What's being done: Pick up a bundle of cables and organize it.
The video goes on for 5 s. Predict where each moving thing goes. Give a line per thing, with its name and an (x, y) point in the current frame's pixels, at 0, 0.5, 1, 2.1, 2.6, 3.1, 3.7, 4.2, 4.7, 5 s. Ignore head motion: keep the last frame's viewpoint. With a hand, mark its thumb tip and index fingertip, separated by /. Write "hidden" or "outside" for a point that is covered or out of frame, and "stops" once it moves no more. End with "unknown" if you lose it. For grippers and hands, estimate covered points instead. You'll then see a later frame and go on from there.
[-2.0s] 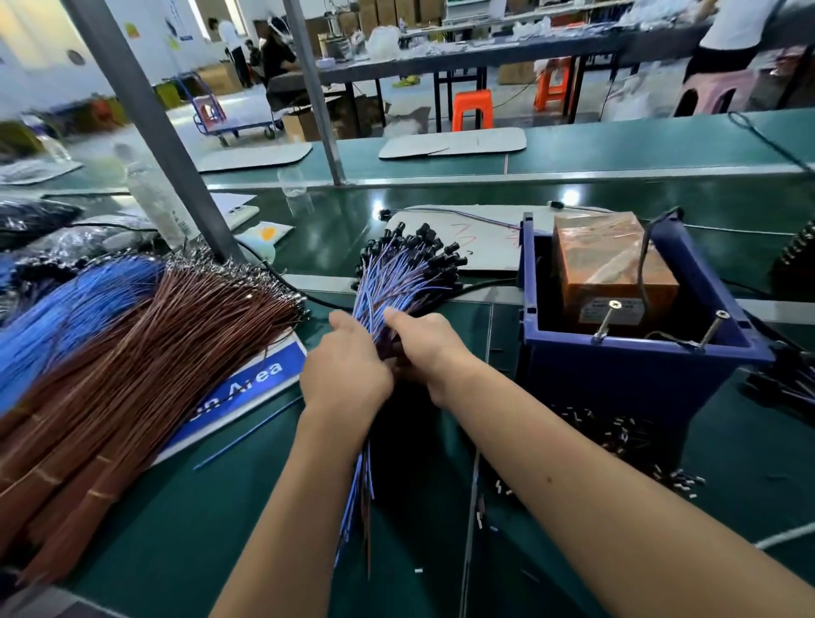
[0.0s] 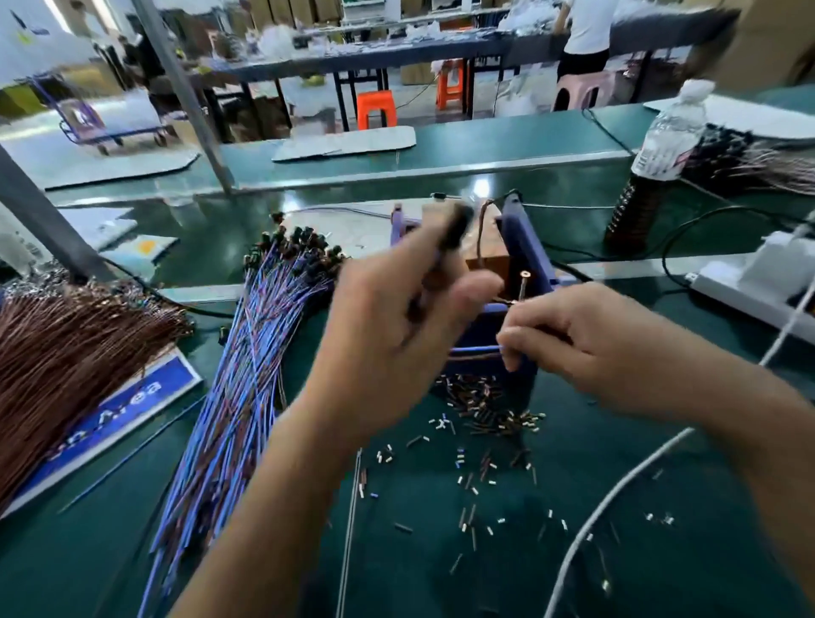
blue and brown cable with bulb: (465, 348) (483, 395) (481, 368) (427, 390) (431, 394) (457, 381) (458, 403) (464, 408) (479, 410) (619, 395)
left hand: (450, 255)/(436, 278) (512, 382)/(499, 356) (465, 375)/(472, 367) (487, 372)/(482, 383) (488, 368)/(488, 396) (487, 351)/(495, 370) (418, 322)/(424, 318) (420, 323)/(434, 320) (417, 324)/(429, 315) (569, 273)/(591, 274)
right hand: (502, 336)/(516, 372) (495, 375)/(493, 371) (528, 376)/(530, 373) (526, 362)/(517, 368) (548, 345)/(547, 353) (509, 354)/(507, 354) (548, 302)/(533, 305) (546, 305)/(531, 302) (553, 307)/(542, 298) (703, 263)/(699, 232)

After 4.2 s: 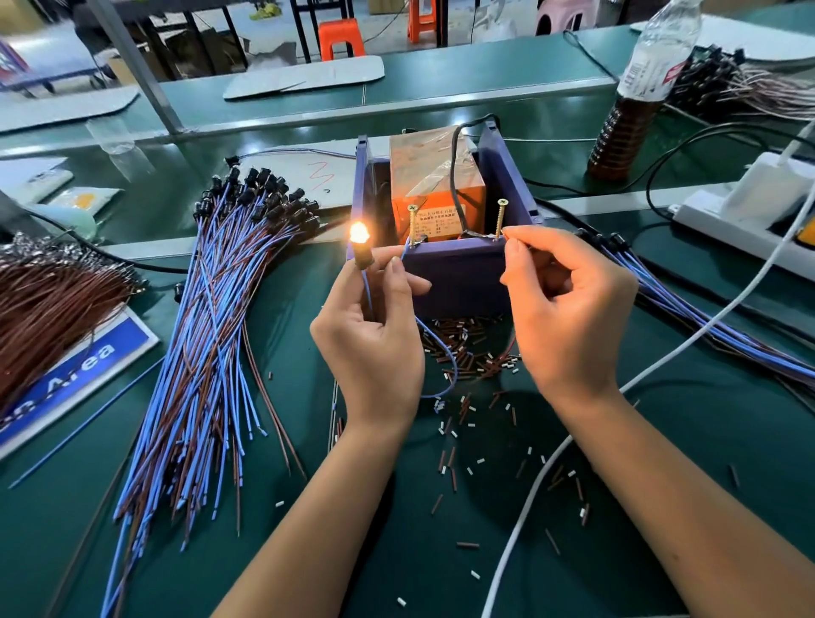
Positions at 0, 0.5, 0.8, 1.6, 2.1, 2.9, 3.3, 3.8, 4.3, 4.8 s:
blue and brown cable with bulb: (439, 350) (454, 350) (601, 324) (715, 213) outside (799, 264) (794, 344) (780, 354) hidden hidden
white charging cable: (643, 375) (643, 375) (643, 375) (643, 375) (763, 332) (726, 198) (668, 260) (671, 273) (587, 376) (587, 376)
left hand: (389, 262)/(403, 258) (384, 261)/(396, 250) (550, 194)/(575, 192) (701, 144)/(779, 146) (709, 297)/(680, 307) (691, 175)/(688, 212) (636, 274)/(633, 291) (653, 276)/(637, 275) (612, 338)/(599, 334) (270, 305)/(272, 323)
right hand: (525, 236)/(509, 234) (533, 237)/(520, 229) (696, 176)/(694, 140) (701, 243)/(683, 239) outside (743, 247)/(728, 265) (695, 292)/(699, 300) (741, 289)/(733, 289) (576, 190)/(561, 196) (287, 287)/(274, 292)

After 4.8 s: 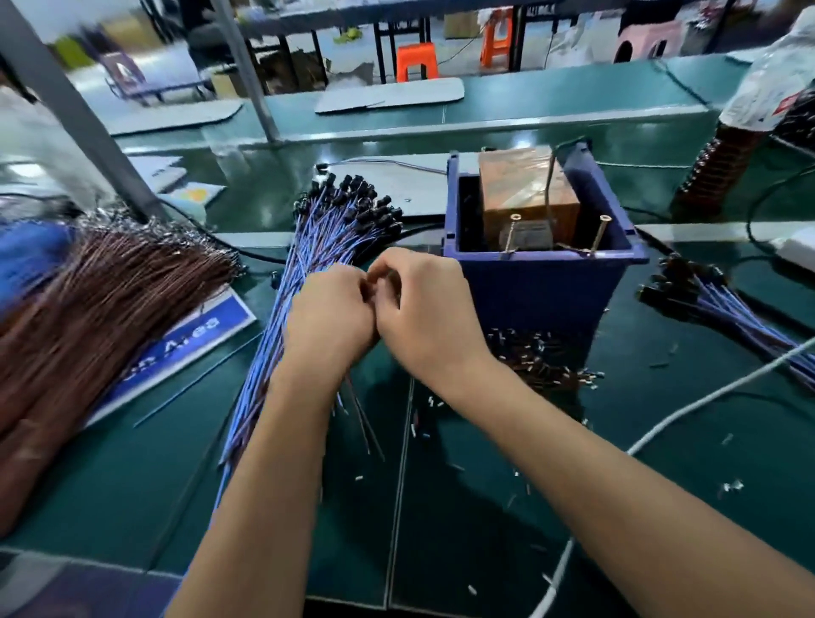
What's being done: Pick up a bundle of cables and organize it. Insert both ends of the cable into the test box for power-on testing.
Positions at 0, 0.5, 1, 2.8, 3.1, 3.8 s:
blue and brown cable with bulb: hidden hidden (278, 233) (361, 144) (462, 280) (531, 337)
left hand: (362, 296)/(363, 312) (301, 247)/(275, 259) (265, 189)/(260, 192) unknown
right hand: (385, 280)/(372, 284) (333, 314)/(329, 316) (344, 269)/(342, 275) (411, 163)/(396, 202) (549, 247)/(556, 270) (554, 316)/(554, 318)

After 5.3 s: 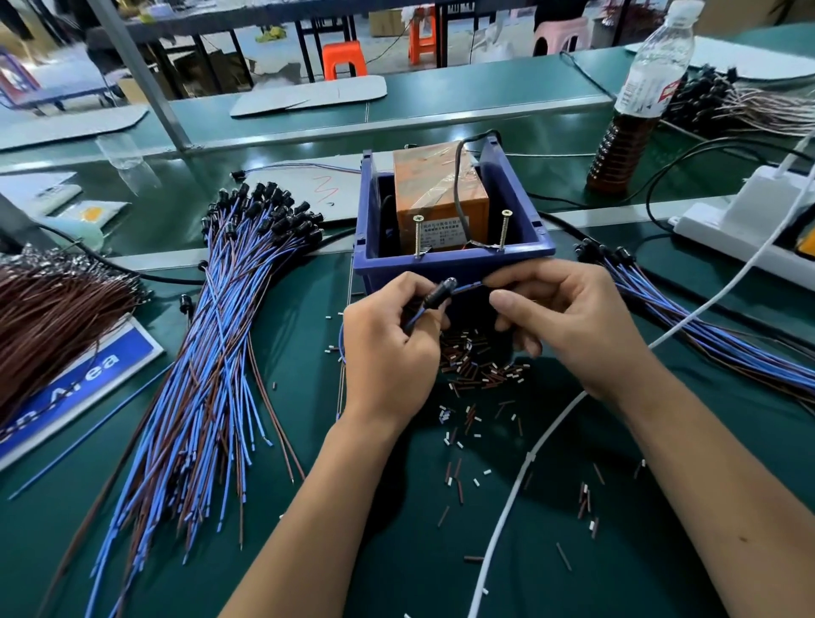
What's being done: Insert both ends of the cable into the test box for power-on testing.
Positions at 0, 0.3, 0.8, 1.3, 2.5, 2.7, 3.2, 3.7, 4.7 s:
blue and brown cable with bulb: (414, 319) (420, 326) (419, 331) (423, 329) (403, 348) (406, 352) (401, 355) (734, 236) (807, 370)
left hand: (429, 303)/(441, 315) (436, 315)/(451, 321) (437, 332)/(458, 317) (443, 303)/(457, 308) (391, 270)/(393, 246) (398, 272)/(406, 253) (397, 271)/(407, 254) (693, 196)/(762, 207) outside
right hand: (496, 295)/(491, 291) (486, 291)/(485, 305) (494, 290)/(496, 307) (464, 301)/(460, 284) (531, 246)/(523, 237) (529, 245)/(522, 240) (525, 246)/(515, 241) outside (790, 298)/(794, 352)

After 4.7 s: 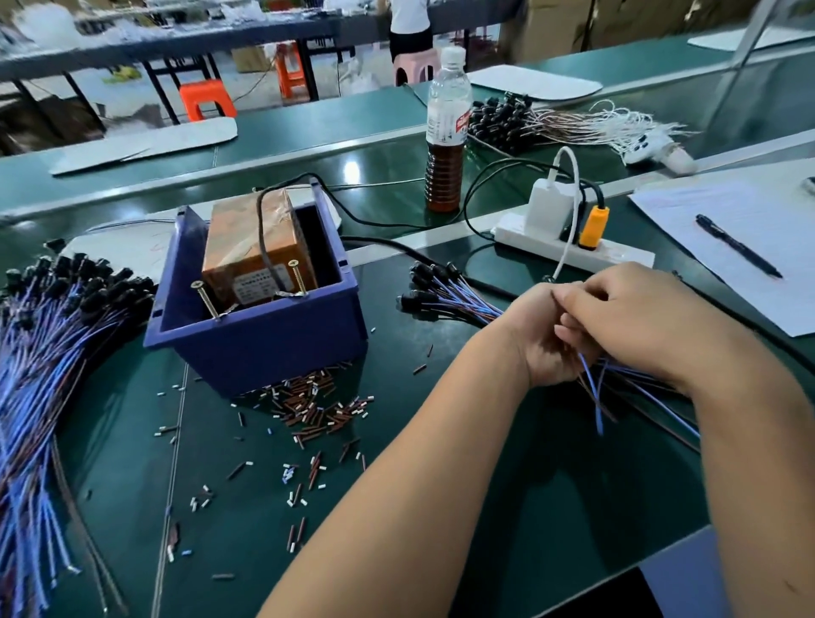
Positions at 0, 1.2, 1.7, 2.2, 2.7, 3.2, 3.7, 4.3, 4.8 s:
small bundle of blue and brown cables: (497, 316) (497, 316) (497, 316) (547, 346) (501, 348) (520, 346) (497, 361) stops
blue and brown cable with bulb: (579, 350) (526, 278) (565, 342) hidden hidden hidden hidden hidden hidden
left hand: (587, 304)/(592, 301) (448, 245)/(496, 246) (477, 268)/(473, 279) (459, 292)/(460, 303) (442, 296)/(439, 306) (436, 308)/(452, 320) (170, 256)/(203, 311) outside outside
right hand: (558, 293)/(569, 337) (553, 274)/(557, 299) (565, 325)/(588, 327) (483, 331)/(486, 309) (475, 318)/(470, 329) (457, 318)/(461, 300) (231, 281)/(244, 299) (22, 458)/(56, 456) (36, 445)/(51, 453)

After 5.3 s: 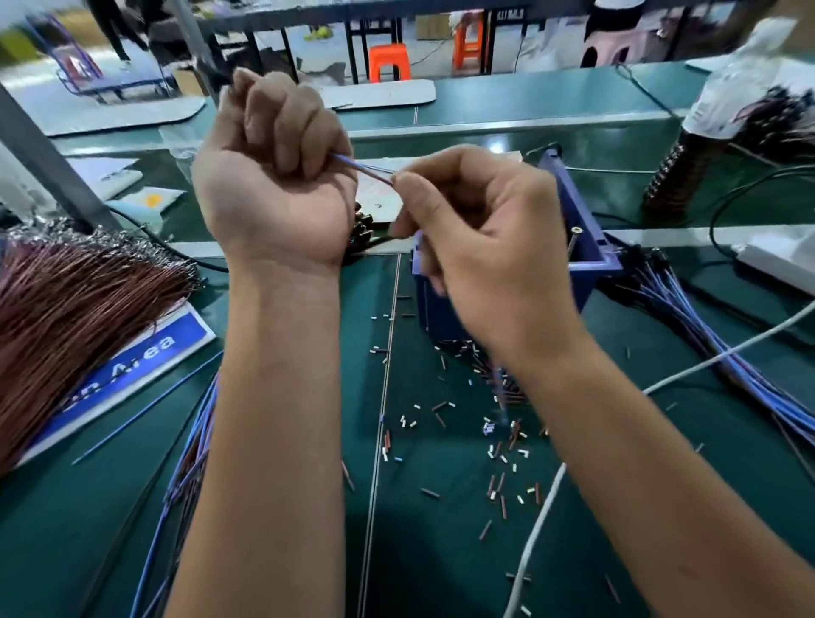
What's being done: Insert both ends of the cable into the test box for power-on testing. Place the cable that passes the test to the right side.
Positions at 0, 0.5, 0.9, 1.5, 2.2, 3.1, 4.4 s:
blue and brown cable with bulb: (369, 172) (494, 340) (482, 350) (476, 352) (448, 334) (436, 333) (473, 331)
left hand: (269, 97)/(251, 116) (485, 273)/(486, 301) (507, 332)/(506, 333) (506, 327)/(517, 325) (526, 337)/(527, 335) (513, 333)/(517, 337) (501, 301)/(503, 304)
right hand: (405, 186)/(402, 198) (529, 292)/(537, 298) (533, 320)/(532, 318) (534, 334)/(538, 336) (544, 330)/(544, 342) (541, 334)/(542, 350) (556, 299)/(554, 301)

